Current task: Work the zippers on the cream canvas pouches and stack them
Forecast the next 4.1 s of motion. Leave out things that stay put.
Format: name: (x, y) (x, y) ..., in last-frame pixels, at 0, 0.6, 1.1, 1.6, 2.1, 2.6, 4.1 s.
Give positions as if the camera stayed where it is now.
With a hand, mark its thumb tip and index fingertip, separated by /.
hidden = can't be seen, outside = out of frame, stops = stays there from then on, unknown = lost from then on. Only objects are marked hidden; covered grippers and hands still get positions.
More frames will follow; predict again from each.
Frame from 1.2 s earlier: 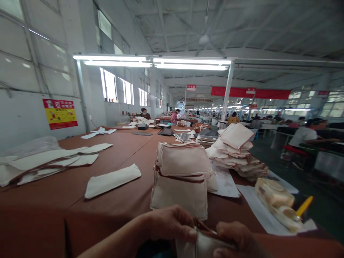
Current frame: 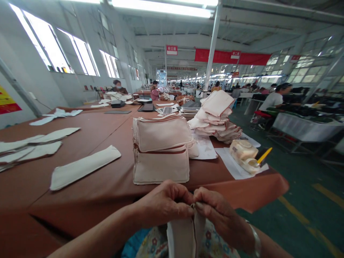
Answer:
cream canvas zipper pouch: (185, 235) (195, 239) (196, 239) (195, 244) (195, 244) (195, 245) (196, 252)
left hand: (194, 215)/(193, 217) (190, 209)/(188, 215) (183, 208)/(185, 211) (185, 206)/(186, 210) (195, 211)/(189, 210) (196, 215)/(189, 221) (201, 224)/(191, 225)
right hand: (197, 203)/(199, 213) (189, 211)/(195, 213) (192, 209)/(192, 211) (191, 213)/(192, 216) (194, 209)/(196, 213) (195, 210)/(196, 214) (209, 228)/(207, 233)

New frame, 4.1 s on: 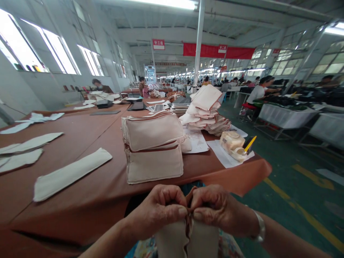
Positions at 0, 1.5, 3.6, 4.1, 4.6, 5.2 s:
cream canvas zipper pouch: (187, 238) (202, 98) stops
cream canvas zipper pouch: (155, 165) (155, 165) (166, 231) (174, 221) (183, 221) (181, 215)
left hand: (189, 212)/(181, 215) (153, 161)/(150, 152) unknown
right hand: (197, 214)/(196, 220) (213, 93)/(212, 97) (151, 221)/(132, 207) (180, 195)/(184, 198) (187, 196)/(184, 196) (190, 191)/(190, 194)

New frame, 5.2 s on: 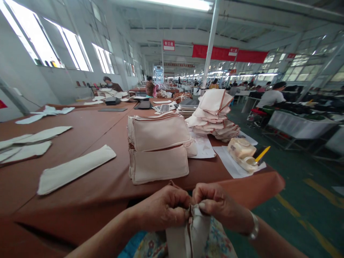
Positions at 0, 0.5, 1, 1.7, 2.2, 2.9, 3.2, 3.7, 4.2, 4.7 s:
cream canvas zipper pouch: (188, 234) (191, 231) (190, 240) (195, 244) (197, 246) (199, 255) (194, 257) outside outside outside
left hand: (187, 220)/(187, 222) (180, 205)/(185, 206) (183, 208)/(183, 214) (193, 214)/(191, 214) (198, 204)/(186, 217) (191, 223)/(191, 236) (191, 219)/(193, 229) (202, 234)/(195, 241) (202, 238)/(194, 243) (189, 232)/(184, 236)
right hand: (200, 208)/(200, 211) (191, 210)/(193, 213) (187, 212)/(192, 216) (192, 220)/(199, 219) (199, 210)/(206, 228) (195, 220)/(197, 220) (200, 225)/(200, 232) (217, 235)/(210, 241) (208, 237)/(214, 246) (221, 215)/(214, 222)

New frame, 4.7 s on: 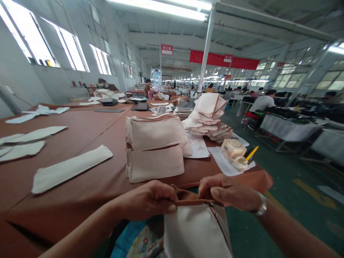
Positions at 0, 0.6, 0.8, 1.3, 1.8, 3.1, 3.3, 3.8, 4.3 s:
cream canvas zipper pouch: (195, 231) (163, 237) (165, 232) (176, 229) (182, 230) (185, 233) (188, 232) (187, 239) (186, 249)
left hand: (182, 211)/(177, 217) (172, 220)/(164, 216) (169, 232)/(168, 215) (177, 220)/(180, 207) (186, 202)/(181, 206) (176, 198)/(178, 202) (178, 198)/(178, 204) (187, 213)/(183, 214) (190, 214)/(184, 219)
right hand: (208, 196)/(203, 205) (186, 223)/(184, 211) (175, 224)/(184, 219) (184, 199)/(187, 205) (184, 193)/(188, 203) (184, 200)/(186, 204) (185, 202)/(188, 205) (188, 208)/(188, 211) (199, 227)/(190, 228)

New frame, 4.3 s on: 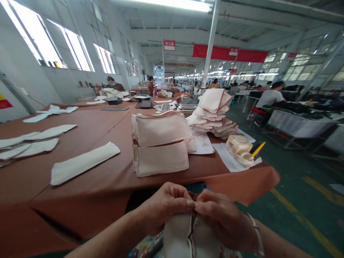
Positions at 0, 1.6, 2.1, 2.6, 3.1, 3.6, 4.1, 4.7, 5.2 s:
cream canvas zipper pouch: (192, 237) (189, 209) (199, 168) (209, 97) stops
cream canvas zipper pouch: (162, 158) (162, 158) (162, 158) (162, 158) (162, 158) (158, 177) (161, 178) (160, 190) (183, 217)
left hand: (195, 203)/(190, 209) (193, 178)/(182, 191) unknown
right hand: (204, 215)/(195, 216) (205, 180)/(199, 176) (212, 130)/(211, 137) unknown

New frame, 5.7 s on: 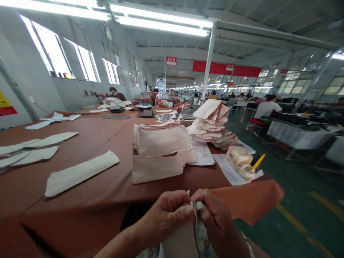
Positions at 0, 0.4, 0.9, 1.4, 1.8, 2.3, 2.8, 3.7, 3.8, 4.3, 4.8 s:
cream canvas zipper pouch: (184, 239) (190, 226) (194, 223) (197, 225) (197, 227) (193, 235) (202, 236) (209, 242) (207, 241) (200, 243) (198, 245)
left hand: (193, 207)/(187, 218) (192, 203)/(190, 210) (194, 201)/(194, 207) (194, 199)/(194, 207) (192, 199)/(191, 209) (200, 198)/(190, 217) (203, 207)/(197, 220) (205, 217)/(205, 226) (206, 219)/(206, 228) (204, 218)/(202, 225) (206, 224)/(206, 232)
right hand: (199, 205)/(194, 210) (197, 194)/(200, 207) (201, 205)/(200, 207) (196, 204)/(200, 199) (199, 202)/(198, 201) (208, 212)/(201, 215) (207, 197)/(210, 216) (213, 213)/(215, 221) (215, 209)/(214, 212) (216, 221)/(207, 219) (213, 220)/(210, 229)

